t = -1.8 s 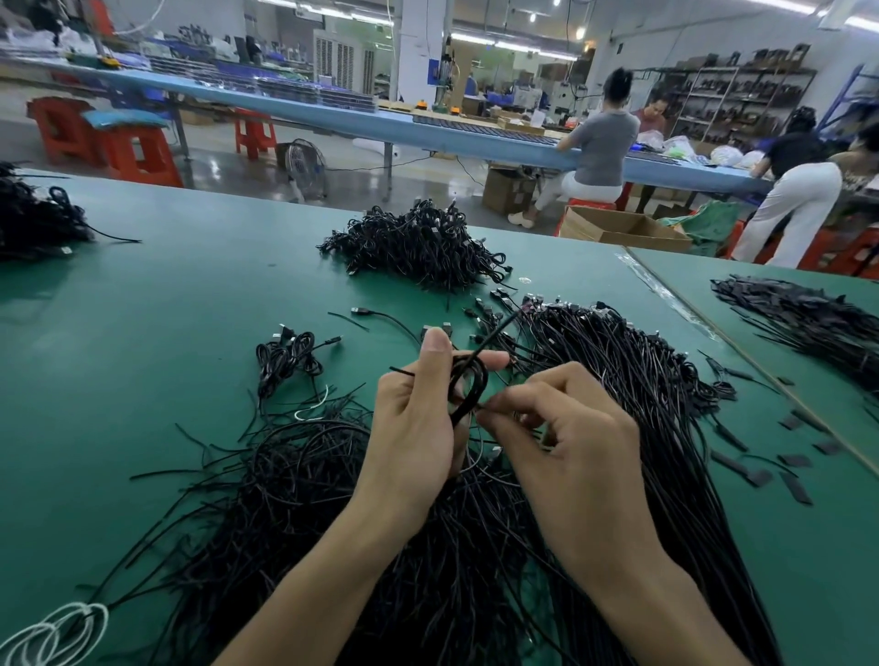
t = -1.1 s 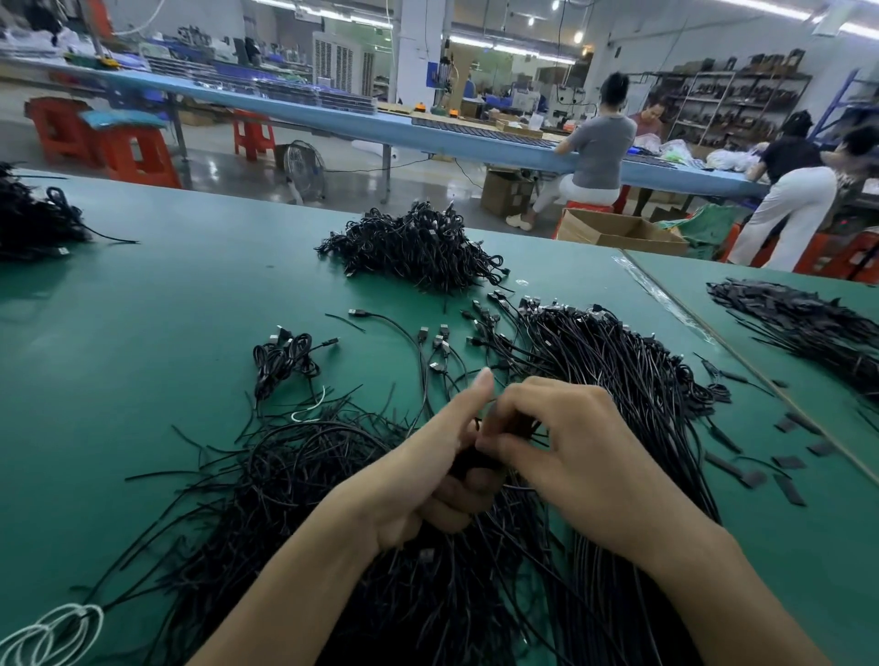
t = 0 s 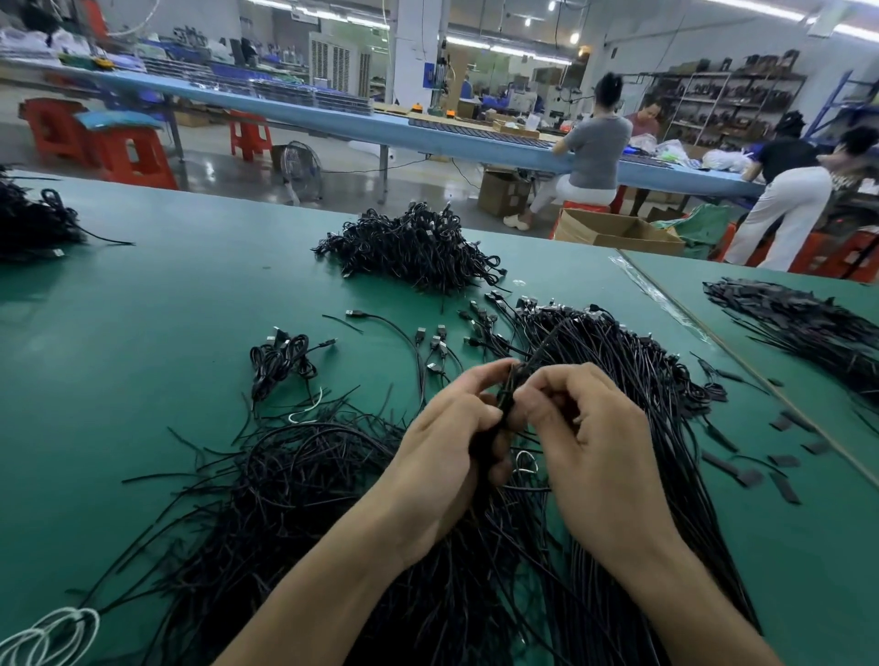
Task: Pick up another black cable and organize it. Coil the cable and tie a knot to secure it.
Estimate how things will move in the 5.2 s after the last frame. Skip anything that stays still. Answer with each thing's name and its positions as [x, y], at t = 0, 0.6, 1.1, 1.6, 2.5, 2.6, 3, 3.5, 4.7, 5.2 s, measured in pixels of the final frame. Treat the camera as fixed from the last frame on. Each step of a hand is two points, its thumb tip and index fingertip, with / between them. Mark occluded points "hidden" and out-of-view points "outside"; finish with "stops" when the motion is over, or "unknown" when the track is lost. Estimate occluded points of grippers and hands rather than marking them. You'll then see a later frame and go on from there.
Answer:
black USB cable: [494, 419] [477, 400] [527, 422] [474, 416] [489, 433] [481, 411] [321, 318] [262, 365] stops
black USB cable: [415, 353] [415, 353] [415, 353] [415, 353] [415, 353] [415, 353] [415, 353] [415, 353] [493, 445] [525, 393]
left hand: [495, 425]/[532, 371] [453, 380]/[506, 375] [526, 425]/[545, 430] [454, 337]/[529, 391] [509, 412]/[497, 404] [506, 441]/[494, 409] [332, 332]/[317, 320] [426, 364]/[396, 381] [503, 437]/[509, 349] [528, 405]/[493, 470]
right hand: [520, 389]/[514, 405] [487, 418]/[482, 444] [534, 391]/[523, 408] [488, 426]/[465, 434] [494, 429]/[475, 439] [489, 432]/[468, 445] [492, 457]/[479, 467] [485, 466]/[471, 481] [517, 388]/[486, 438] [615, 356]/[587, 385]

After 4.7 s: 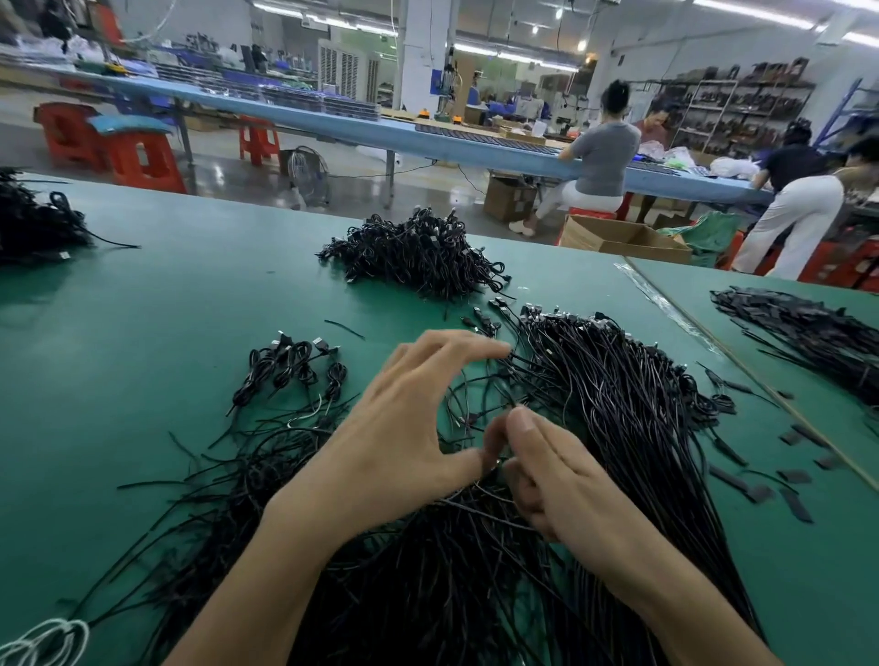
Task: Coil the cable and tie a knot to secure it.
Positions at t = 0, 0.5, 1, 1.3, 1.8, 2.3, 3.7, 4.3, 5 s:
black USB cable: [494, 460] [529, 407] [436, 456] [460, 414] [400, 429] [444, 426] [463, 470] [466, 462] [434, 414]
left hand: [505, 451]/[513, 360] [531, 420]/[494, 487] [407, 320]/[440, 375] [474, 380]/[483, 428] [411, 312]/[426, 372] [456, 356]/[449, 438] [499, 406]/[448, 491] [493, 380]/[545, 445] [430, 343]/[438, 419]
right hand: [520, 402]/[487, 452] [622, 370]/[592, 400] [460, 498]/[452, 546] [484, 434]/[465, 453] [456, 436]/[441, 482] [447, 414]/[434, 419] [502, 456]/[497, 445] [479, 417]/[488, 420] [457, 506]/[464, 500]

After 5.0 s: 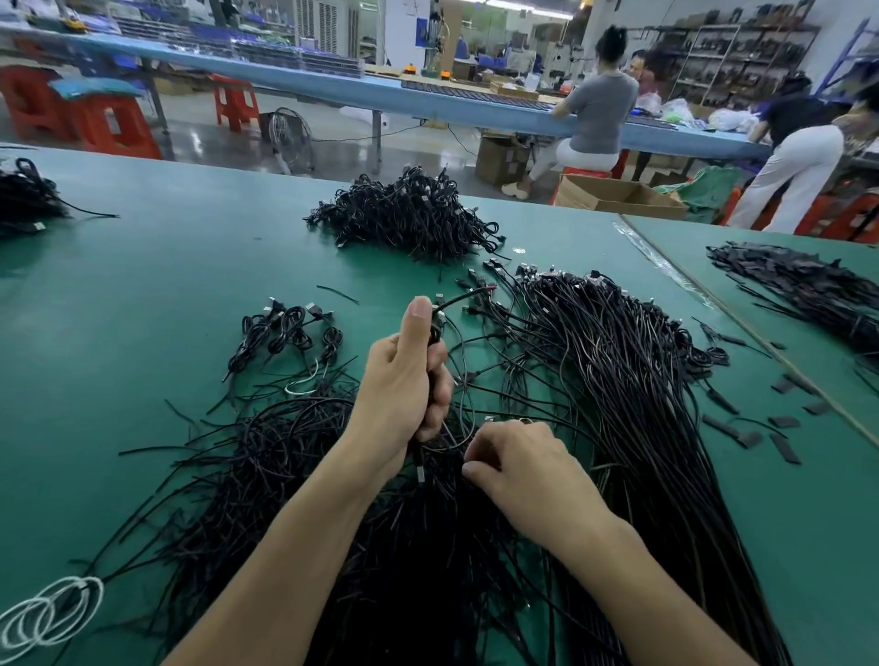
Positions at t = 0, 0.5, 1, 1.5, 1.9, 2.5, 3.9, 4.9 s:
black USB cable: [433, 364] [479, 371] [462, 356] [459, 361] [460, 448] [481, 446] [513, 348] [512, 376]
black twist tie: hidden [523, 353] [412, 320] [407, 340] hidden hidden hidden hidden
left hand: [425, 295]/[437, 371] [485, 326]/[509, 397] [448, 293]/[526, 324] [437, 310]/[455, 392] [481, 417]/[485, 439] [526, 480]/[510, 467] [520, 361]/[487, 335] [536, 394]/[508, 381]
right hand: [458, 459]/[464, 453] [552, 320]/[545, 319] [486, 361]/[484, 346] [477, 387]/[478, 387] [477, 434]/[475, 432] [492, 428]/[494, 437] [536, 349]/[568, 347] [530, 347]/[550, 363]

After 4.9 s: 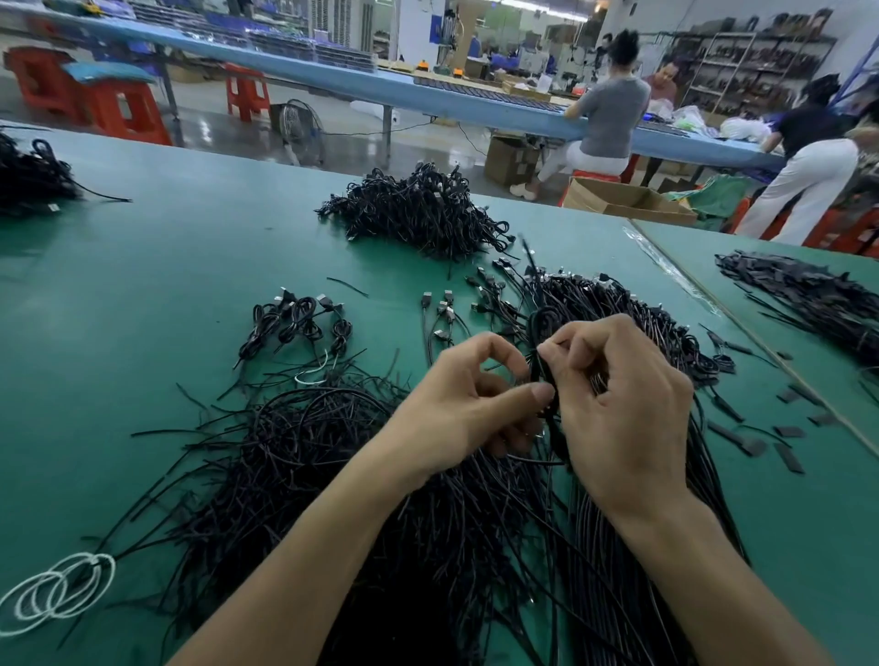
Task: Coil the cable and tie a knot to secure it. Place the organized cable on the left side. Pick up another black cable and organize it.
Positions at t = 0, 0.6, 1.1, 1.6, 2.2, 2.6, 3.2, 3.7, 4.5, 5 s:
black USB cable: [543, 368] [499, 365] [539, 400] [538, 371] [470, 350] [322, 304] [311, 309] stops
black USB cable: hidden hidden hidden hidden hidden [452, 360] [455, 361] [470, 313] [442, 372] [476, 369]
left hand: [551, 391]/[523, 377] [469, 324]/[494, 339] [548, 421]/[510, 382] [524, 387]/[519, 381] [474, 349]/[449, 327] [320, 305]/[320, 291] [402, 341]/[445, 320] [456, 319]/[427, 353] [414, 269]/[462, 290] [484, 338]/[499, 363]
right hand: [547, 345]/[569, 360] [503, 386]/[549, 395] [533, 378]/[588, 384] [543, 361]/[598, 385] [506, 386]/[528, 386] [490, 409]/[479, 391] [479, 414]/[468, 386] [531, 315]/[530, 300] [458, 399]/[444, 418] [482, 393]/[474, 409]

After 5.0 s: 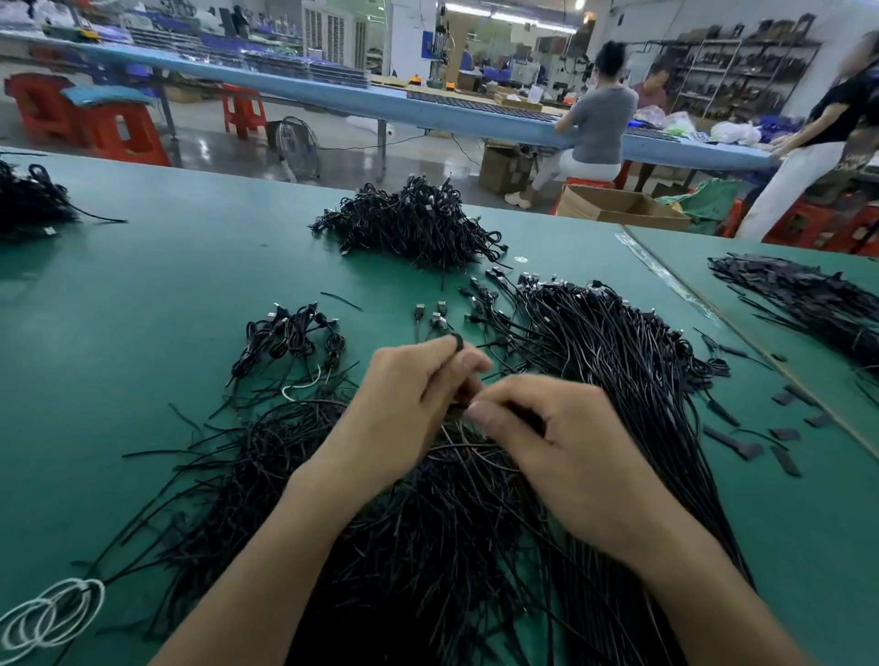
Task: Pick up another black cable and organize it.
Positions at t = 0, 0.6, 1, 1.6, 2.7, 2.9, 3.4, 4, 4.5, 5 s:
black USB cable: [460, 384] [404, 370] [448, 355] [414, 368] [467, 415] [460, 419] [454, 387] [383, 344] [463, 388] [436, 351]
black twist tie: hidden hidden hidden hidden hidden hidden hidden hidden [425, 356] [453, 370]
left hand: [470, 352]/[487, 376] [397, 274]/[440, 299] [462, 320]/[477, 341] [446, 307]/[434, 366] [498, 349]/[449, 415] [490, 340]/[472, 405] [464, 321]/[466, 404] [363, 282]/[408, 363] [478, 339]/[488, 359] [408, 292]/[490, 335]
right hand: [469, 407]/[461, 423] [442, 398]/[430, 432] [441, 383]/[426, 392] [476, 343]/[463, 367] [482, 382]/[499, 383] [479, 376]/[492, 382] [463, 376]/[475, 345] [422, 487]/[434, 492] [480, 361]/[472, 348] [461, 383]/[452, 376]

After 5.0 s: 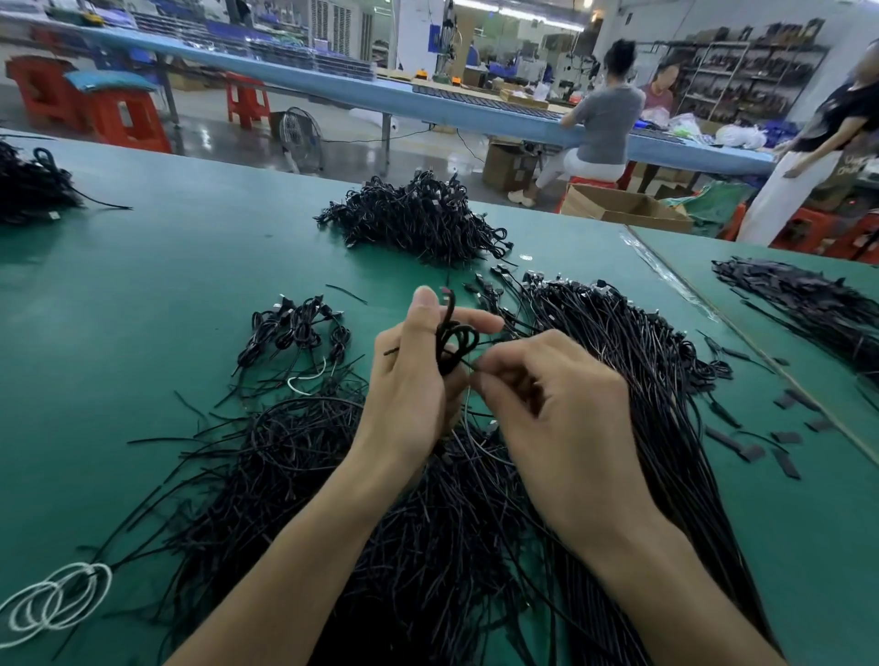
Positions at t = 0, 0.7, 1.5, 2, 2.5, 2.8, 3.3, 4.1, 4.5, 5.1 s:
black USB cable: [453, 343] [467, 408] [497, 415] [487, 400] [486, 399] [492, 397] [496, 376] [485, 381] [481, 378] [497, 428]
black twist tie: [467, 364] [473, 383] hidden hidden hidden hidden hidden hidden hidden hidden
left hand: [423, 284]/[505, 329] [496, 318]/[481, 408] [527, 469]/[535, 456] [522, 443]/[511, 424] [516, 435]/[535, 415] [524, 434]/[528, 392] [530, 417]/[526, 393] [521, 397]/[518, 388] [522, 398]/[507, 393] [530, 463]/[520, 455]
right hand: [474, 377]/[466, 370] [492, 393]/[490, 400] [479, 401]/[462, 374] [498, 397]/[495, 366] [482, 393]/[477, 385] [500, 379]/[491, 380] [469, 384]/[473, 383] [487, 394]/[486, 369] [477, 390]/[473, 373] [491, 422]/[486, 410]

